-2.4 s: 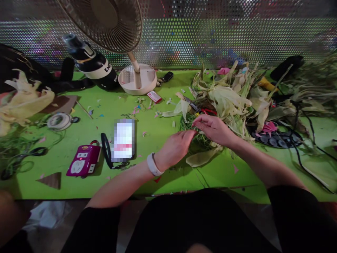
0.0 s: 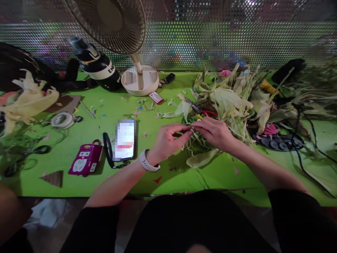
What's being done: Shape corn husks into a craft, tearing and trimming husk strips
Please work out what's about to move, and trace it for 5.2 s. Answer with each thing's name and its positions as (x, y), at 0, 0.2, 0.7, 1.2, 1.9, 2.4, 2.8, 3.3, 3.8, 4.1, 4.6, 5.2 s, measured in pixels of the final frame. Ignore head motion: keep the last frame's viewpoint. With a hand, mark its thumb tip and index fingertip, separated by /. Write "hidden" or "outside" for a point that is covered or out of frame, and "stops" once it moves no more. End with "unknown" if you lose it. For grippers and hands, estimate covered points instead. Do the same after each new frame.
small pale corn husk craft: (192, 128) (193, 127) (192, 146) (185, 139) (186, 144) (187, 141) (184, 142) (185, 142) (186, 136) (186, 137) (188, 140) (190, 138)
left hand: (193, 134)/(195, 132) (192, 132)/(193, 130) (189, 147)/(193, 146) (189, 137)/(184, 139) (193, 146)/(189, 150) (189, 139)/(189, 143) (185, 136)/(184, 134) (185, 140)/(184, 135) (182, 140)/(186, 134) (182, 139)/(185, 136) (184, 143)/(184, 139) (183, 144)/(185, 141)
right hand: (195, 130)/(190, 128) (195, 131)/(190, 128) (189, 139)/(184, 139) (193, 141)/(189, 142) (188, 137)/(186, 128) (191, 131)/(190, 132) (191, 147)/(188, 148) (188, 142)/(185, 142) (189, 141)/(187, 142) (189, 143)/(185, 141) (187, 142)/(185, 142) (194, 136)/(188, 135)

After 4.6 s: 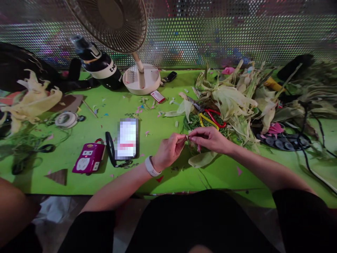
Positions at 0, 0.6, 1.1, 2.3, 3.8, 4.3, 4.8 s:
small pale corn husk craft: (190, 139) (192, 137) (193, 134) (196, 135) (190, 139) (191, 141) (192, 138)
left hand: (186, 142)/(186, 138) (185, 143)/(188, 140) (184, 142)/(187, 138) (186, 143)/(187, 140) (194, 145)/(187, 141) (193, 143)/(190, 143) (189, 141)/(188, 135)
right hand: (190, 141)/(187, 142) (196, 135)/(190, 134) (199, 130)/(196, 132) (203, 125)/(206, 130) (190, 147)/(189, 147) (193, 134)/(194, 137) (195, 142)/(190, 136)

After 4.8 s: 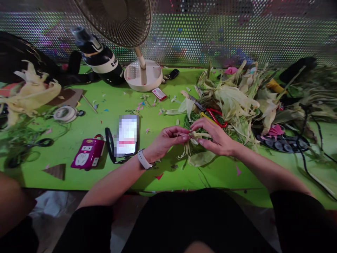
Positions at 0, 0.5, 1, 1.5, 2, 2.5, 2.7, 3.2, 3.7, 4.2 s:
small pale corn husk craft: (193, 136) (190, 138) (189, 134) (192, 137) (193, 134) (195, 135) (199, 139) (194, 139) (191, 132) (178, 127)
left hand: (190, 139)/(189, 134) (187, 139)/(185, 133) (187, 137)/(188, 132) (187, 139)/(189, 139) (186, 138)/(190, 137) (190, 144)/(190, 144) (195, 154)/(196, 155) (191, 144)/(191, 141) (194, 140)/(196, 139) (193, 141)/(194, 138)
right hand: (196, 141)/(191, 135) (193, 139)/(191, 142) (191, 141)/(189, 143) (193, 139)/(191, 141) (200, 130)/(199, 135) (203, 123)/(202, 128) (208, 118)/(206, 123) (201, 134)/(196, 132) (198, 131)/(192, 130) (199, 134)/(185, 120)

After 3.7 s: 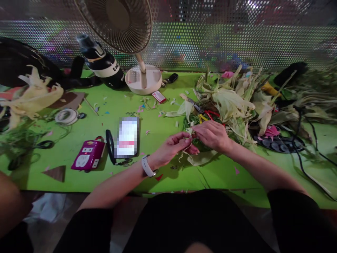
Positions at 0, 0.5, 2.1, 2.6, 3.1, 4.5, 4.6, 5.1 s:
small pale corn husk craft: (190, 134) (177, 128) (173, 120) (169, 118) (167, 115) (170, 116) (168, 115) (165, 112)
scissors with red and yellow handles: (203, 113) (203, 113) (208, 109) (210, 110) (202, 122) (201, 121) (202, 121) (204, 125)
left hand: (193, 141)/(195, 140) (191, 141)/(193, 139) (178, 125)/(175, 123) (173, 123)/(171, 118) (171, 122)/(168, 116) (171, 122)/(169, 117) (170, 121)/(168, 116) (169, 119)/(166, 110)
right hand: (197, 132)/(190, 131) (198, 134)/(184, 121) (211, 117)/(212, 115) (205, 122)/(212, 117) (199, 131)/(205, 120) (198, 127)/(206, 121) (198, 128)/(206, 121) (203, 135)/(210, 128)

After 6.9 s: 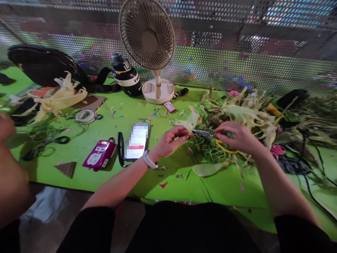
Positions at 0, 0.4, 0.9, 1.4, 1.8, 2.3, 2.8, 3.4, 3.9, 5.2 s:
small pale corn husk craft: (187, 126) (198, 125) (193, 125) (191, 126) (191, 125) (191, 131) (195, 129) (179, 129) (197, 145) (187, 140)
left hand: (188, 139)/(189, 132) (194, 151)/(197, 142) (195, 141)/(193, 141) (193, 138)/(191, 137) (190, 137)/(191, 136) (191, 138)/(189, 144) (192, 140)/(193, 138) (176, 127)/(176, 123) (197, 152)/(198, 153) (193, 140)/(192, 142)
right hand: (214, 137)/(212, 136) (199, 124)/(196, 124) (199, 120)/(194, 124) (199, 120)/(198, 115) (203, 117)/(200, 115) (197, 120)/(197, 120) (206, 116)/(205, 113) (195, 144)/(189, 143) (200, 140)/(188, 139) (189, 143)/(187, 145)

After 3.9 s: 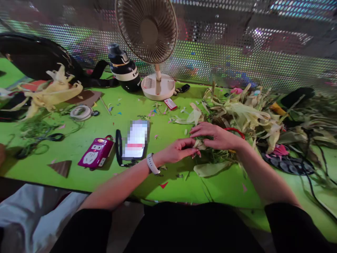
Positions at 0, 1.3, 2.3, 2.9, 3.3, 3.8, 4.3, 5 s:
small pale corn husk craft: (199, 144) (189, 139) (190, 133) (191, 134) (189, 129) (187, 131) (195, 135) (193, 133)
left hand: (199, 151)/(200, 152) (195, 139)/(194, 141) (188, 133)/(191, 130) (191, 135)/(187, 134) (186, 129)/(182, 127) (187, 130)/(184, 130) (194, 141)/(194, 139) (192, 137)/(190, 134)
right hand: (202, 139)/(190, 138) (191, 142)/(189, 144) (193, 135)/(193, 136) (194, 130)/(197, 133) (192, 129)/(196, 123) (192, 142)/(192, 144) (197, 126)/(199, 131) (197, 127)/(198, 129)

